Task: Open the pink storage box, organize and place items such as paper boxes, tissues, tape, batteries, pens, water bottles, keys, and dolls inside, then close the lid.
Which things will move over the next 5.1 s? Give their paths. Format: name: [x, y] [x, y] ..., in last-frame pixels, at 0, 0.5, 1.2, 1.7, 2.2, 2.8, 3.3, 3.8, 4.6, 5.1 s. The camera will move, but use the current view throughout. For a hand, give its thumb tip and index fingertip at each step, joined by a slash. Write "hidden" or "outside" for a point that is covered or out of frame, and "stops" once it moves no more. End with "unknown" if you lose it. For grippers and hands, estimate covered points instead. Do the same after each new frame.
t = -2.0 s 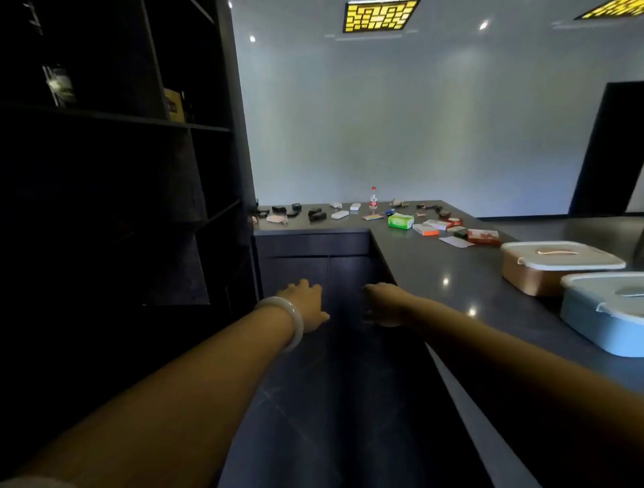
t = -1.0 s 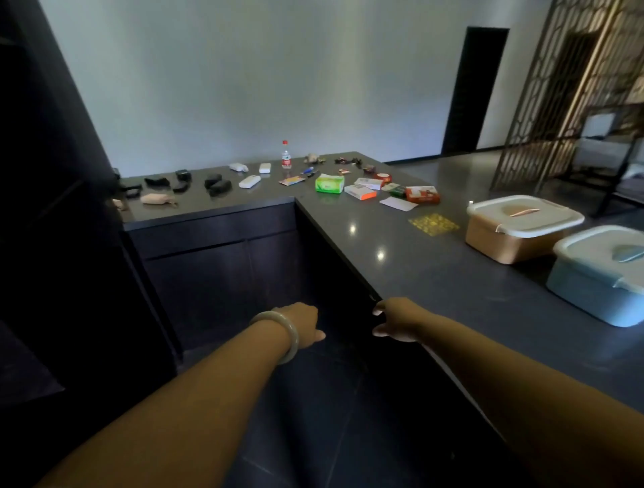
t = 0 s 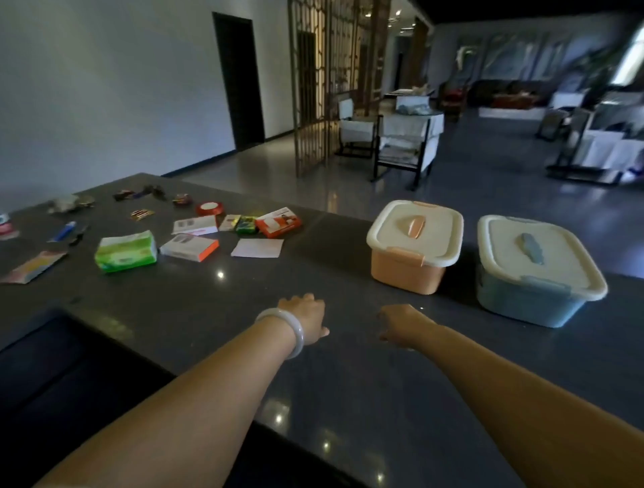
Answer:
peach-pink storage box: [411, 262] [411, 262] [407, 265] [399, 274] [368, 294] [233, 324] [198, 328] [175, 325] [180, 325] [186, 330]
cream lid with peach handle: [417, 230] [417, 230] [415, 233] [407, 242] [377, 262] [255, 290] [226, 296] [218, 294] [216, 296] [222, 299]
left hand: [326, 325]/[316, 308] [364, 273]/[356, 262] [399, 217]/[385, 204] [381, 228]/[368, 217] [351, 248]/[337, 233] [224, 270]/[223, 249] [196, 280]/[194, 257] [197, 296]/[215, 276] [198, 299]/[214, 278] [190, 302]/[209, 282]
right hand: [378, 336]/[379, 319] [427, 288]/[429, 272] [437, 232]/[460, 219] [431, 239]/[456, 235] [402, 261]/[428, 257] [272, 292]/[303, 290] [241, 295]/[274, 292] [166, 327]/[191, 309] [158, 361]/[164, 342] [209, 299]/[229, 281]

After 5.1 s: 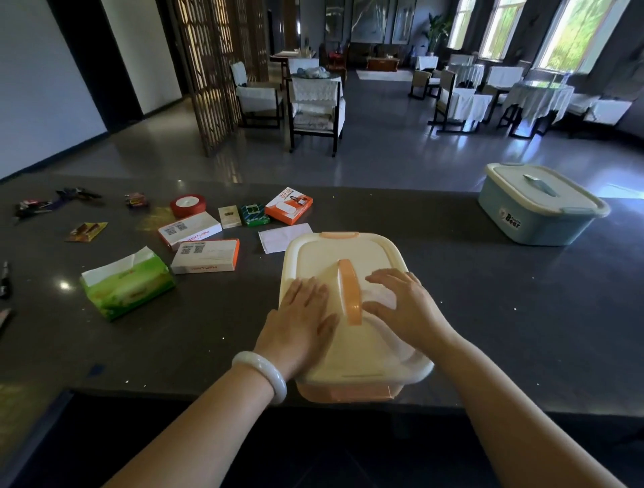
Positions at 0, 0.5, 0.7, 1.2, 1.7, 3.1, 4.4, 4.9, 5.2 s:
peach-pink storage box: [349, 344] [351, 346] [353, 340] [353, 333] [352, 332] [354, 326] stops
cream lid with peach handle: [350, 299] [350, 321] [350, 320] [351, 323] [352, 325] [351, 314] [516, 303] [489, 330] [482, 335]
left hand: [336, 312]/[325, 284] [338, 271]/[328, 249] [339, 278]/[327, 250] [337, 274]/[327, 250] [337, 276]/[328, 250] [313, 299]/[295, 271] [511, 284]/[474, 253] [483, 318]/[450, 290] [482, 325]/[450, 296]
right hand: [361, 301]/[366, 275] [362, 299]/[365, 279] [359, 265]/[364, 253] [344, 248]/[344, 249] [348, 240]/[343, 249] [388, 307]/[402, 289] [576, 292]/[581, 277] [544, 322]/[552, 311] [536, 329]/[551, 308]

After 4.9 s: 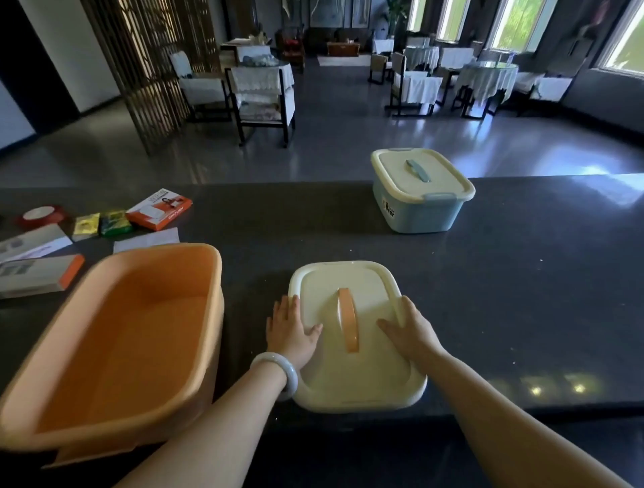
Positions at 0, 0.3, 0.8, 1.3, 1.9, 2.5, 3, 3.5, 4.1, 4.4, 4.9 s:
peach-pink storage box: [129, 344] [129, 344] [129, 344] [129, 344] [155, 341] [186, 342] [219, 309] stops
cream lid with peach handle: [349, 327] [346, 332] [359, 313] stops
white paper sheet: [147, 239] [147, 239] [147, 239] [147, 239] [147, 239] [147, 239] [147, 239] [147, 239] [161, 254] [162, 252] [146, 236]
white QR-code box with orange edge: [36, 276] [36, 276] [36, 276] [36, 276] [36, 276] [36, 276] [36, 276] [36, 276] [64, 267] [62, 264] [60, 263]
left hand: [319, 320]/[292, 291] [321, 327]/[295, 298] [311, 308]/[296, 280] [147, 293]/[134, 265] [57, 306]/[60, 279] [49, 294]/[64, 275] [22, 286]/[28, 277] [48, 279]/[59, 244] [80, 271]/[98, 237] [80, 268]/[94, 235] [78, 268]/[88, 236]
right hand: [380, 319]/[393, 305] [376, 326]/[399, 301] [355, 292]/[377, 267] [211, 286]/[235, 254] [185, 299]/[210, 265] [175, 266]/[199, 244] [67, 241]/[87, 231] [109, 242]/[129, 238] [155, 246]/[190, 229] [155, 247]/[189, 236] [147, 233]/[165, 225]

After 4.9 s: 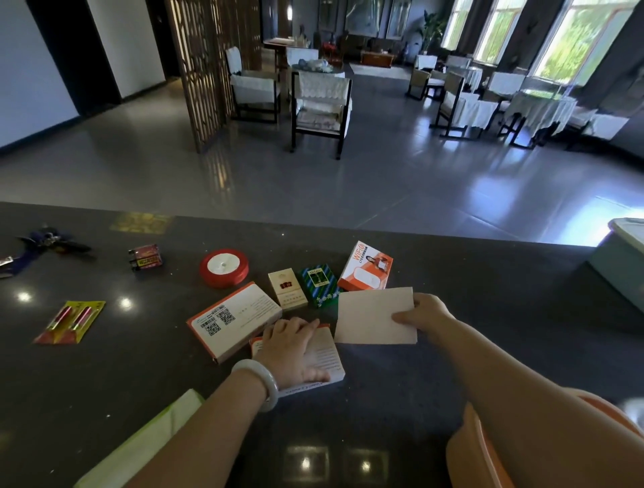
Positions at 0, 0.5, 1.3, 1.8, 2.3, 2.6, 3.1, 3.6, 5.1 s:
white paper sheet: [375, 316] [414, 301] [581, 475] outside [503, 486] outside outside stops
white QR-code box with orange edge: [299, 358] [308, 362] [466, 404] [486, 450] [489, 443] [495, 438] [497, 433] [493, 431] [486, 428]
left hand: [328, 371]/[319, 316] [334, 393]/[326, 324] [522, 433]/[466, 327] outside/[500, 377] outside/[507, 373] outside/[519, 370] outside/[526, 368] outside/[523, 367] [541, 484]/[518, 369]
right hand: [392, 319]/[400, 304] [438, 305]/[441, 293] outside/[617, 455] outside/[557, 469] [540, 475]/[538, 451] [539, 474]/[545, 456] [543, 476]/[546, 455] [536, 474]/[548, 452] outside/[529, 457]

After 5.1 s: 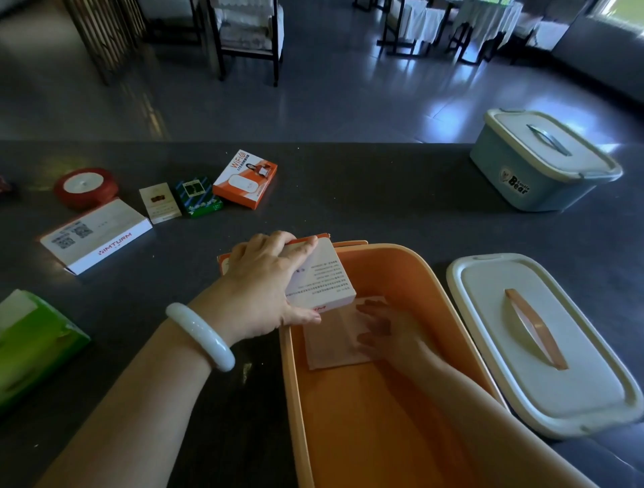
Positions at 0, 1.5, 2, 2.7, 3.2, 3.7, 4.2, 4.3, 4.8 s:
white QR-code box with orange edge: [294, 279] [353, 327] [357, 326] [360, 326] stops
left hand: [324, 309]/[318, 225] [383, 349]/[370, 291] [382, 355]/[376, 285] [387, 358]/[376, 286] [372, 315]/[368, 279] [251, 282]/[237, 250] [175, 256]/[169, 225] [187, 251]/[176, 218] [212, 261]/[184, 228]
right hand: [363, 323]/[358, 306] [430, 281]/[419, 252] [429, 279]/[420, 251] [429, 279]/[420, 251] [417, 282]/[414, 250] [332, 249]/[335, 221] [200, 218]/[230, 198] [200, 213]/[231, 197] [206, 184]/[258, 180]

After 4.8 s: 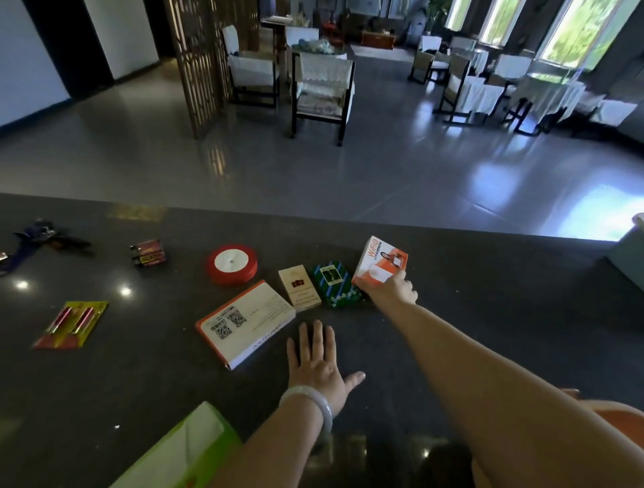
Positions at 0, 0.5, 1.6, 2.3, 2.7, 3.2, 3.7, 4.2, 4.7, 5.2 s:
white QR-code box with red lettering: [245, 323] [245, 323] [252, 316] [271, 310] [364, 344] [616, 451] outside outside stops
orange and white WiFi box: [380, 265] [382, 276] [370, 357] [382, 336] [504, 342] outside outside outside stops
left hand: [361, 367]/[328, 321] [361, 369]/[328, 324] [274, 343]/[242, 290] [294, 335]/[269, 277] [393, 389]/[357, 301] outside/[589, 385] outside/[600, 427] outside/[593, 442] outside/[590, 439] outside/[593, 425]
right hand: [355, 277]/[400, 273] [354, 291]/[403, 279] [344, 369]/[390, 333] [356, 357]/[401, 307] [483, 370]/[541, 317] outside outside outside outside outside

